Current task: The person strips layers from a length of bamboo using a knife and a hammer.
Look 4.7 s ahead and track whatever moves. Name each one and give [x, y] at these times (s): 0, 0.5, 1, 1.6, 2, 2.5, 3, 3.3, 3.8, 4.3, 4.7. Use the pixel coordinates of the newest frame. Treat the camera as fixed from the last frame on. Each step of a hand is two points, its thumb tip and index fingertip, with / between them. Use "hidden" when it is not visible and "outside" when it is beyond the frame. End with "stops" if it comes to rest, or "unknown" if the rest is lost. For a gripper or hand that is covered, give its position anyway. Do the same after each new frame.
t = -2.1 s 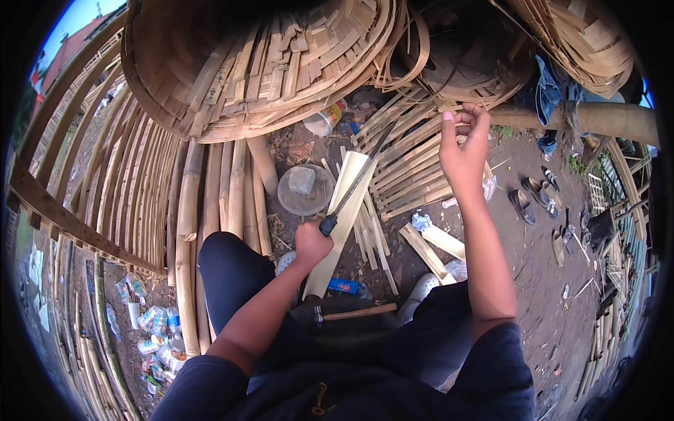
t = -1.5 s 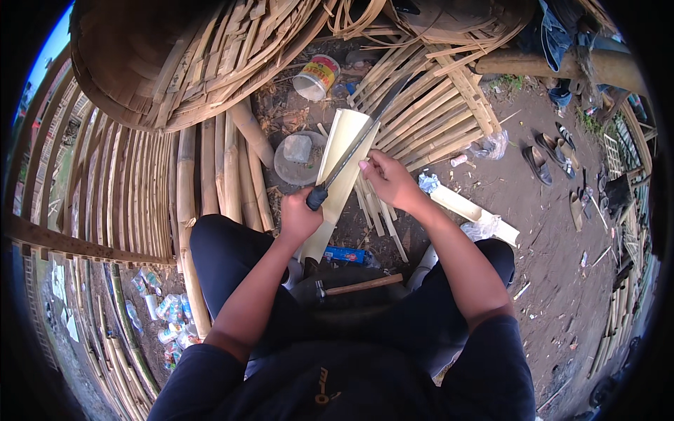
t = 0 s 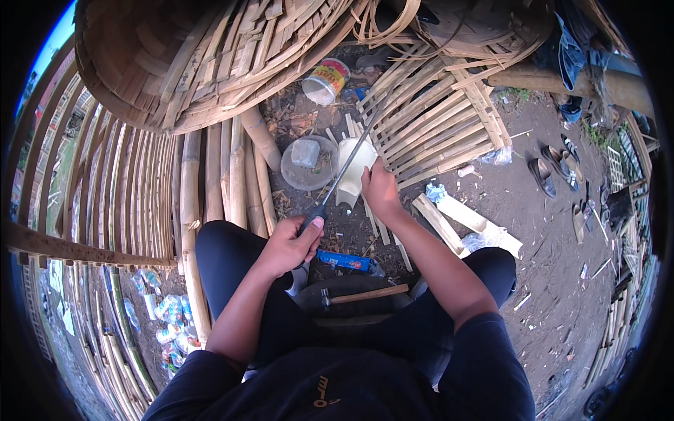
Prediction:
long knife with black handle: [343, 169] [345, 181] [345, 180] [346, 183] [353, 182] [345, 166] [332, 154] [343, 164] [347, 163] [342, 164] [352, 159]
ball-peen hammer with wooden handle: [361, 296] [361, 296] [361, 296] [361, 296] [354, 298] [365, 285] [414, 156] [392, 147] [404, 141] [396, 147] [442, 141]
pale split length of bamboo: [354, 169] [352, 171] [352, 171] [351, 173] [355, 174] [347, 172] [336, 167] [346, 171] stops
left hand: [322, 221]/[320, 239] [330, 220]/[323, 245] [326, 219]/[320, 243] [328, 219]/[323, 243] [332, 225]/[329, 244] [319, 209]/[323, 229] [317, 199]/[313, 218] [325, 202]/[324, 224] [328, 204]/[322, 228] [322, 206]/[318, 227] [326, 210]/[318, 234]
right hand: [366, 170]/[375, 167] [365, 170]/[374, 167] [363, 172]/[373, 169] [366, 221]/[383, 210] [367, 308]/[367, 297] [374, 292]/[375, 282] [421, 179]/[427, 187] [403, 166]/[414, 177] [410, 163]/[420, 171] [408, 168]/[417, 179] [423, 166]/[428, 172]

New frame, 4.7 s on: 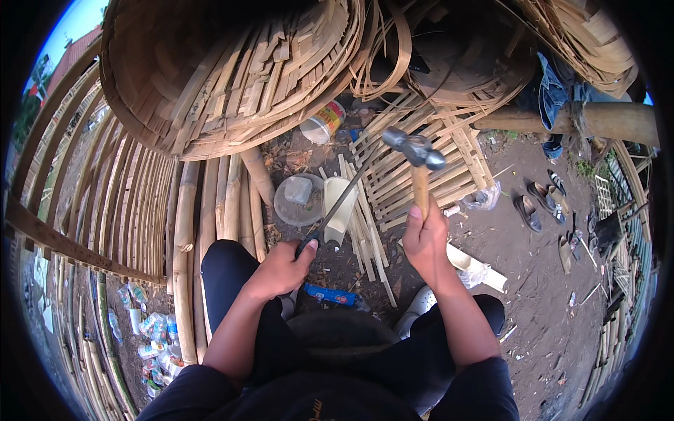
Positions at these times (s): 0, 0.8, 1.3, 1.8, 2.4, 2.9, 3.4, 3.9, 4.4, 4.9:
long knife with black handle: [340, 200] [333, 201] [339, 207] [334, 209] [330, 209] [334, 218] [331, 215] [337, 229] [328, 216] [328, 212]
ball-peen hammer with wooden handle: [420, 185] [427, 184] [409, 199] [436, 195] [395, 207] [383, 217] [376, 216] [373, 211] [369, 215] [370, 218]
right hand: [403, 207]/[409, 213] [413, 205]/[416, 211] [398, 214]/[404, 226] [414, 216]/[418, 219] [391, 223]/[398, 233] [384, 233]/[392, 240] [378, 231]/[388, 238] [370, 235]/[377, 243] [372, 235]/[382, 243] [372, 240]/[381, 248]

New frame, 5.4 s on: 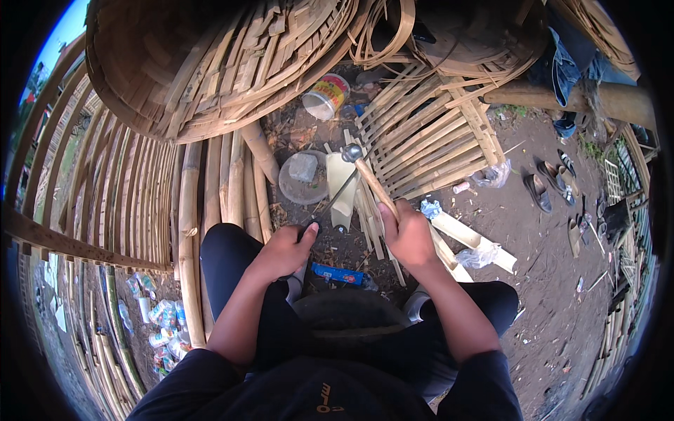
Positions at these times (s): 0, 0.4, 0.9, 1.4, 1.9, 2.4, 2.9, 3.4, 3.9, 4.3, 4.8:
long knife with black handle: [335, 198] [342, 204] [335, 195] [336, 192] [343, 203] [339, 193] [337, 199] [312, 182] [330, 194] [337, 191] [341, 196]
ball-peen hammer with wooden handle: [373, 182] [372, 188] [368, 191] [376, 198] [374, 184] [381, 184] [369, 192] [375, 204] [363, 192] [414, 203] [370, 194]
pale split length of bamboo: [342, 189] [347, 191] [342, 189] [340, 186] [348, 190] [342, 186] [345, 186] [322, 179] [336, 184] [340, 184] [345, 187]
left hand: [315, 229]/[304, 251] [320, 228]/[308, 255] [317, 225]/[308, 248] [315, 221]/[309, 247] [321, 231]/[310, 253] [323, 234]/[312, 251] [320, 228]/[313, 246] [306, 211]/[302, 229] [319, 238]/[305, 251] [322, 239]/[310, 248] [326, 245]/[313, 251]
right hand: [388, 207]/[398, 215] [382, 215]/[390, 223] [377, 214]/[389, 223] [383, 221]/[392, 227] [385, 212]/[394, 216] [384, 210]/[392, 220] [380, 215]/[389, 225] [382, 217]/[389, 224] [376, 213]/[386, 221] [386, 212]/[393, 218] [378, 214]/[388, 222]

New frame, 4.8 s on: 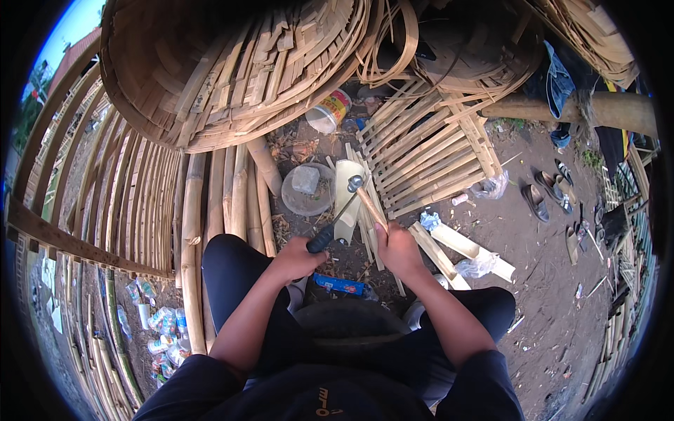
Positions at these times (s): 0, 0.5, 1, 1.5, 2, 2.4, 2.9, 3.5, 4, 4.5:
long knife with black handle: [343, 208] [336, 205] [340, 208] [337, 209] [344, 209] [339, 206] [348, 213] [350, 217] [357, 218] [341, 209]
ball-peen hammer with wooden handle: [371, 206] [375, 209] [369, 199] [367, 204] [455, 213] [378, 195] [388, 213] [376, 212] [376, 206] [411, 174]
right hand: [379, 226]/[388, 234] [382, 230]/[388, 238] [381, 222]/[390, 229] [376, 229]/[387, 234] [403, 220]/[404, 225] [381, 221]/[387, 229] [386, 232]/[393, 238] [382, 230]/[388, 240] [378, 231]/[385, 239] [409, 205]/[412, 214]

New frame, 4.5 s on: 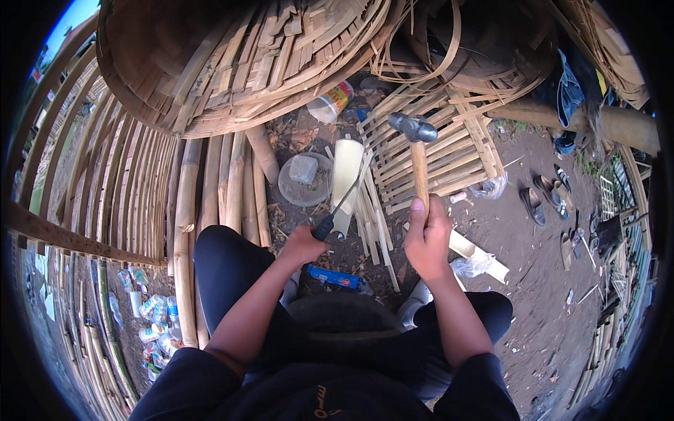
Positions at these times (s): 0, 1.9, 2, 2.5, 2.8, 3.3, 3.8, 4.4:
long knife with black handle: [342, 200] [329, 192] [331, 192] [347, 205] [345, 206] [339, 215] [342, 210] [346, 212]
ball-peen hammer with wooden handle: [419, 171] [374, 229] [383, 177] [380, 220] [399, 250] [406, 278] [441, 239] [432, 208]
pale split length of bamboo: [347, 185] [328, 182] [330, 185] [351, 187] [349, 188] [348, 202] [348, 189] [356, 186]
left hand: [327, 247]/[319, 248] [316, 237]/[312, 244] [312, 243]/[307, 249] [320, 246]/[312, 248] stops
right hand: [415, 202]/[417, 212] [373, 237]/[377, 246] [383, 208]/[385, 219] [376, 235]/[380, 249] [388, 288]/[389, 288] [390, 356]/[394, 356] [447, 328]/[433, 283] [424, 213]/[428, 232]

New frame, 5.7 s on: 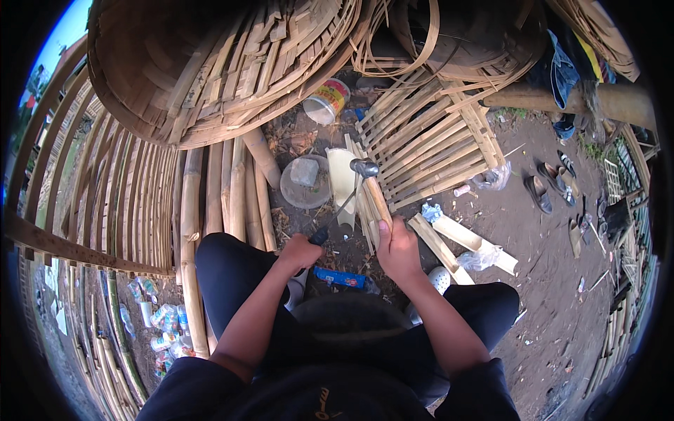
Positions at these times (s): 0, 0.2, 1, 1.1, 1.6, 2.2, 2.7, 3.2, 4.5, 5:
long knife with black handle: [339, 212] [340, 212] [345, 210] [342, 207] [341, 209] [339, 210] [339, 216] [343, 235] [343, 212] [353, 212]
ball-peen hammer with wooden handle: [377, 197] [371, 218] [366, 211] [369, 191] [373, 206] [359, 195] [366, 213] [349, 230] [409, 198] [420, 187]
pale split length of bamboo: [343, 185] [346, 185] [346, 186] [341, 185] [340, 188] [338, 189] [342, 189] [359, 196] [345, 184] [359, 186]
right hand: [382, 224]/[388, 230] [378, 231]/[387, 236] [371, 227]/[379, 233] [372, 219]/[379, 225] [370, 225]/[378, 232] [367, 222]/[376, 227] [371, 234]/[378, 241] [360, 244]/[369, 248] [406, 219]/[408, 231] [416, 206]/[416, 219]

